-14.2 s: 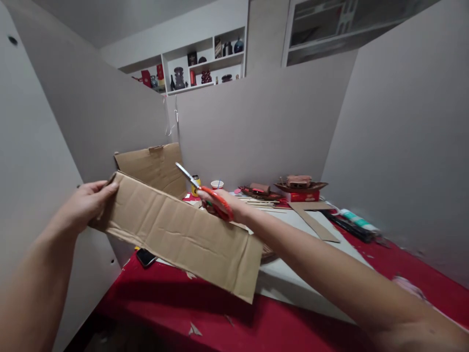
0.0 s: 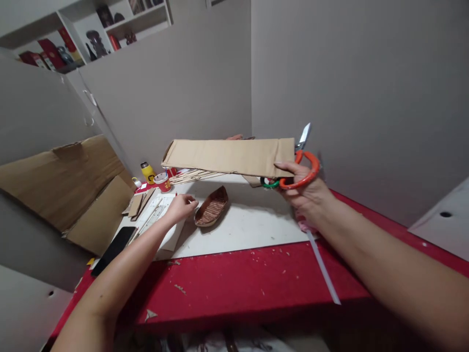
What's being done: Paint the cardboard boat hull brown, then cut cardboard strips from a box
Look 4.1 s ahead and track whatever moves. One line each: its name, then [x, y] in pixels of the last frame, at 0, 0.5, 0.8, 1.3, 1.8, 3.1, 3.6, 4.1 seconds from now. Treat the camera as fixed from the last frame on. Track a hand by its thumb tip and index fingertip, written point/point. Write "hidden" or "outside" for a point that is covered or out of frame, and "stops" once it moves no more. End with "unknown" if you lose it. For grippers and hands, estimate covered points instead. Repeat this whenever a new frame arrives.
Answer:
scissors with orange and green handles: [298, 156] [306, 154] [311, 153] [313, 155] [310, 155] [308, 156] [301, 156] [293, 156]
long creased cardboard strip: [231, 156] [234, 147] [237, 141] [236, 134] [231, 134] [229, 137] [221, 142] [211, 148]
brown cardboard boat hull: [212, 208] [211, 207] [195, 201] [207, 200] [212, 198] [215, 184] [210, 186] [210, 186]
left hand: [198, 203]/[195, 201] [207, 201]/[206, 201] [197, 195]/[200, 195] [203, 200]/[203, 202] [194, 198]/[191, 190] [213, 191]/[215, 183] unknown

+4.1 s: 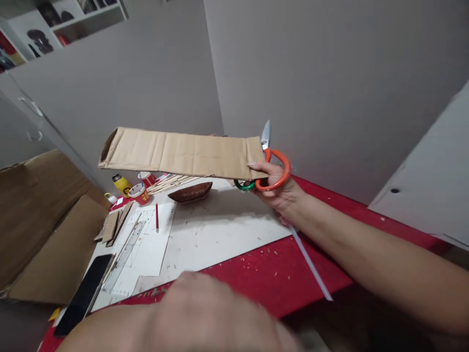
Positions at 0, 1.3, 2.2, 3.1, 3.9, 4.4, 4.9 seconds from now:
scissors with orange and green handles: [266, 154] [252, 167] [246, 170] [254, 161] [251, 173] [261, 163] [271, 153]
long creased cardboard strip: [185, 154] [153, 180] [116, 209] [171, 187] [214, 206] [229, 192] [225, 199]
left hand: [244, 322]/[252, 289] [182, 196]/[182, 197] [201, 216]/[200, 219] [190, 225]/[192, 210] [207, 228]/[211, 214] [222, 246]/[229, 227] [216, 236]/[224, 226]
right hand: [247, 165]/[246, 160] [227, 190]/[220, 180] [223, 195]/[218, 184] [232, 176]/[234, 179] [228, 188]/[224, 185] unknown

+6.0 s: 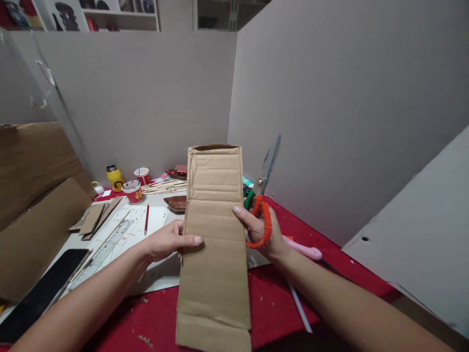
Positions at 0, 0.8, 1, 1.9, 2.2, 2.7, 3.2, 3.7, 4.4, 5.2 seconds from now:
scissors with orange and green handles: [260, 194] [290, 182] [291, 182] [231, 238] [229, 250] [232, 259] [232, 264] [230, 266] [239, 275] [239, 290]
long creased cardboard strip: [215, 238] [232, 206] [230, 199] [144, 131] [169, 144] [177, 170] [179, 175] [188, 183] [186, 185] [192, 196]
left hand: [204, 241]/[212, 234] [206, 252]/[213, 243] [204, 244]/[211, 237] [136, 192]/[144, 190] [151, 200]/[161, 194] [156, 209]/[165, 205] [162, 209]/[169, 207] [169, 215]/[177, 211] [167, 214]/[175, 213] [180, 220]/[186, 220]
right hand: [232, 206]/[226, 200] [257, 190]/[249, 187] [259, 187]/[253, 189] [235, 260]/[234, 252] [231, 276]/[235, 267] [237, 281]/[248, 281] [238, 286]/[248, 287] [237, 290]/[257, 291] [243, 301]/[273, 297] [244, 322]/[275, 318]

